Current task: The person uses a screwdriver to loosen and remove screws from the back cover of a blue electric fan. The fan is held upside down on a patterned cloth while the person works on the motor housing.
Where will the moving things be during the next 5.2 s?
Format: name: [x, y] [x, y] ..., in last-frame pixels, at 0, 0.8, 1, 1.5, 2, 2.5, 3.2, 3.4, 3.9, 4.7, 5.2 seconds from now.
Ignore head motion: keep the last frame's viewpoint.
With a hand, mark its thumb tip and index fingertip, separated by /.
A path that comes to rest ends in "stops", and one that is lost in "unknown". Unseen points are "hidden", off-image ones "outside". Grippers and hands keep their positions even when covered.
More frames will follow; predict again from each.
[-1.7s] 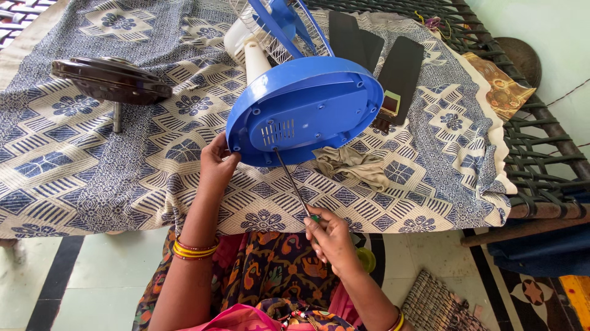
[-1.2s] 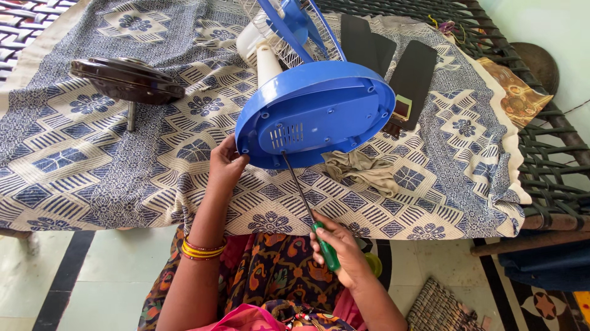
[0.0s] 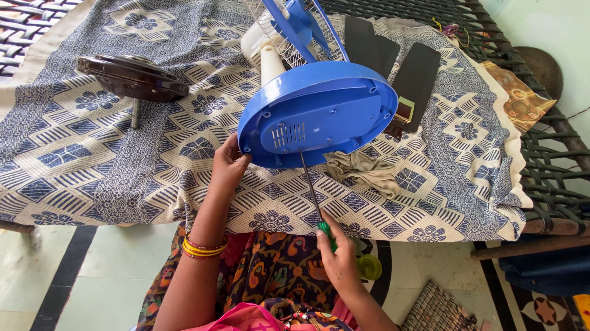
green-handled screwdriver: [318, 209] [311, 212] [311, 212] [312, 212] [311, 212] [309, 212] [303, 217] [304, 217] [302, 216] [297, 217] [297, 218]
left hand: [253, 154]/[251, 131] [253, 154]/[252, 133] [252, 154]/[251, 133] [252, 155]/[251, 133] [252, 154]/[251, 132] [253, 154]/[246, 130] [312, 232]/[311, 231] [309, 230]/[314, 228] [302, 229]/[314, 223] [311, 239]/[302, 225] [305, 232]/[305, 229]
right hand: [317, 231]/[319, 209] [316, 235]/[316, 216] [318, 236]/[316, 218] [318, 236]/[317, 218] [318, 237]/[317, 217] [318, 234]/[317, 217] [318, 241]/[326, 218] [313, 242]/[325, 215] [324, 255]/[303, 252] [315, 253]/[307, 246] [320, 247]/[298, 249]

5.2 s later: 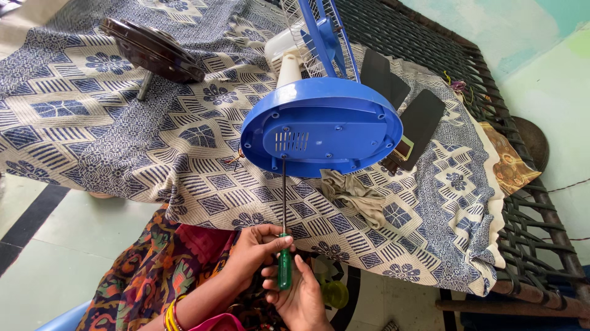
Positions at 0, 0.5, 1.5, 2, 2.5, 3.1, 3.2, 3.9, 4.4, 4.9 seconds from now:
green-handled screwdriver: [284, 223] [285, 223] [284, 223] [288, 224] [289, 223] [287, 224] [288, 224] [288, 224] [312, 228] [392, 201]
left hand: [288, 239]/[289, 236] [285, 240]/[288, 234] [288, 246]/[287, 237] [289, 242]/[296, 235] [292, 243]/[301, 234] [292, 239]/[301, 235] [291, 239]/[303, 234] [294, 238]/[304, 232] [300, 241]/[303, 227] [296, 162]/[288, 167]
right hand: [300, 257]/[277, 255] [289, 260]/[274, 261] [280, 264]/[276, 265] [295, 261]/[283, 258] [300, 259]/[288, 251] [299, 259]/[286, 254] [299, 261]/[285, 255] [286, 259]/[287, 249] [299, 259]/[296, 261] [360, 222]/[356, 229]

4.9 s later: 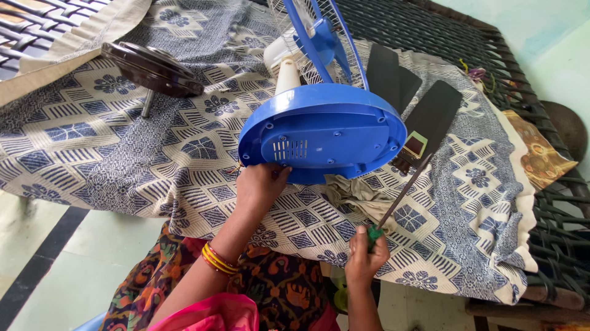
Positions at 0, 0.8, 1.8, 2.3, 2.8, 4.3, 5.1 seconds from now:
green-handled screwdriver: [395, 204] [391, 200] [392, 209] [338, 231] [313, 226] stops
left hand: [288, 168]/[281, 173] [287, 166]/[280, 172] [281, 163]/[285, 172] [282, 171]/[287, 173] [281, 186]/[283, 181] [282, 193]/[285, 185] [281, 193]/[285, 185]
right hand: [361, 228]/[357, 235] [362, 228]/[358, 231] [368, 241]/[358, 238] [336, 259]/[334, 249] [323, 257]/[325, 242] [322, 254]/[318, 243] [322, 253]/[318, 242]

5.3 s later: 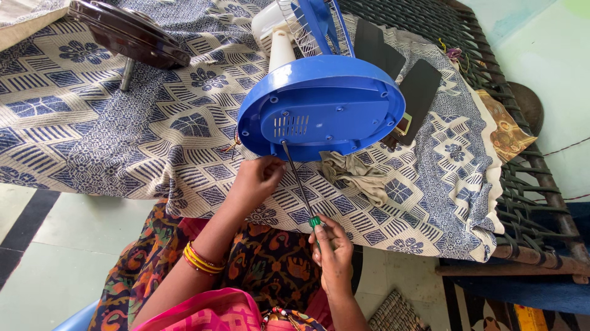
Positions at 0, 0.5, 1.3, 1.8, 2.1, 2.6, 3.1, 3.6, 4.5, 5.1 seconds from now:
green-handled screwdriver: [308, 203] [307, 203] [325, 201] [316, 188] [308, 188] [306, 188] [306, 188] [302, 186] [272, 189] [246, 168]
blue and white table fan: [316, 76] [316, 76] [316, 76] [316, 76] [316, 76] [316, 76] [316, 76] [316, 76] [316, 76] [310, 62]
left hand: [283, 168]/[283, 164] [282, 169]/[280, 166] [279, 171]/[280, 155] [281, 167]/[277, 151] [280, 170]/[277, 153] [280, 170]/[280, 157] [281, 171]/[279, 158] [304, 181]/[302, 173] [272, 205]/[287, 212] [244, 199]/[238, 187]
right hand: [317, 229]/[316, 217] [318, 232]/[319, 218] [333, 231]/[338, 216] [322, 220]/[327, 203] [320, 221]/[316, 202] [318, 221]/[313, 203] [318, 220]/[309, 206] [314, 217]/[316, 210] [351, 170]/[343, 171] [379, 62]/[363, 67]

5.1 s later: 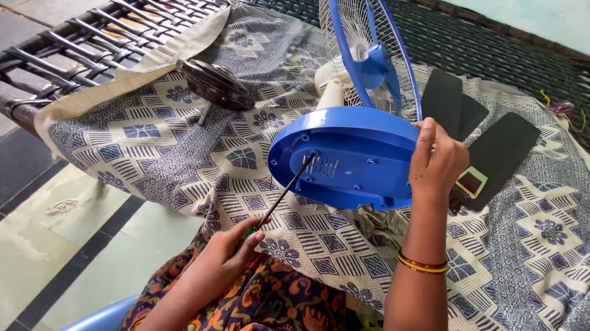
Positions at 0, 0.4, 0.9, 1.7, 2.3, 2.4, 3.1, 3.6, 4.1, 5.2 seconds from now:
green-handled screwdriver: [274, 206] [273, 212] [268, 211] [258, 208] [254, 209] [258, 211] [261, 211] [261, 209] [254, 212] [262, 208]
blue and white table fan: [355, 114] [360, 118] [359, 118] [349, 116] [341, 117] [340, 117] stops
left hand: [262, 236]/[264, 223] [261, 230]/[278, 223] [258, 240]/[265, 212] [257, 232]/[266, 193] [249, 240]/[256, 195] [252, 242]/[259, 198] [254, 246]/[263, 198] [259, 232]/[263, 194] [244, 220]/[263, 194] [256, 234]/[261, 198]
right hand: [429, 119]/[415, 123] [399, 132]/[412, 128] [402, 136]/[411, 131] [401, 138]/[407, 133] [399, 139]/[405, 133] [399, 139]/[404, 132] [397, 139]/[403, 133] [368, 143]/[398, 127] [376, 140]/[401, 127] [388, 141]/[403, 138]

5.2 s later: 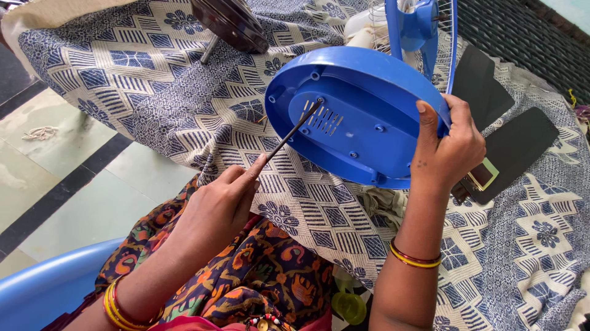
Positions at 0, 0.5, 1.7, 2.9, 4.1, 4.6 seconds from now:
left hand: [256, 189]/[266, 151] [257, 186]/[267, 150] [271, 195]/[276, 153] [261, 177]/[278, 152] [256, 188]/[261, 167] [259, 172]/[268, 145]

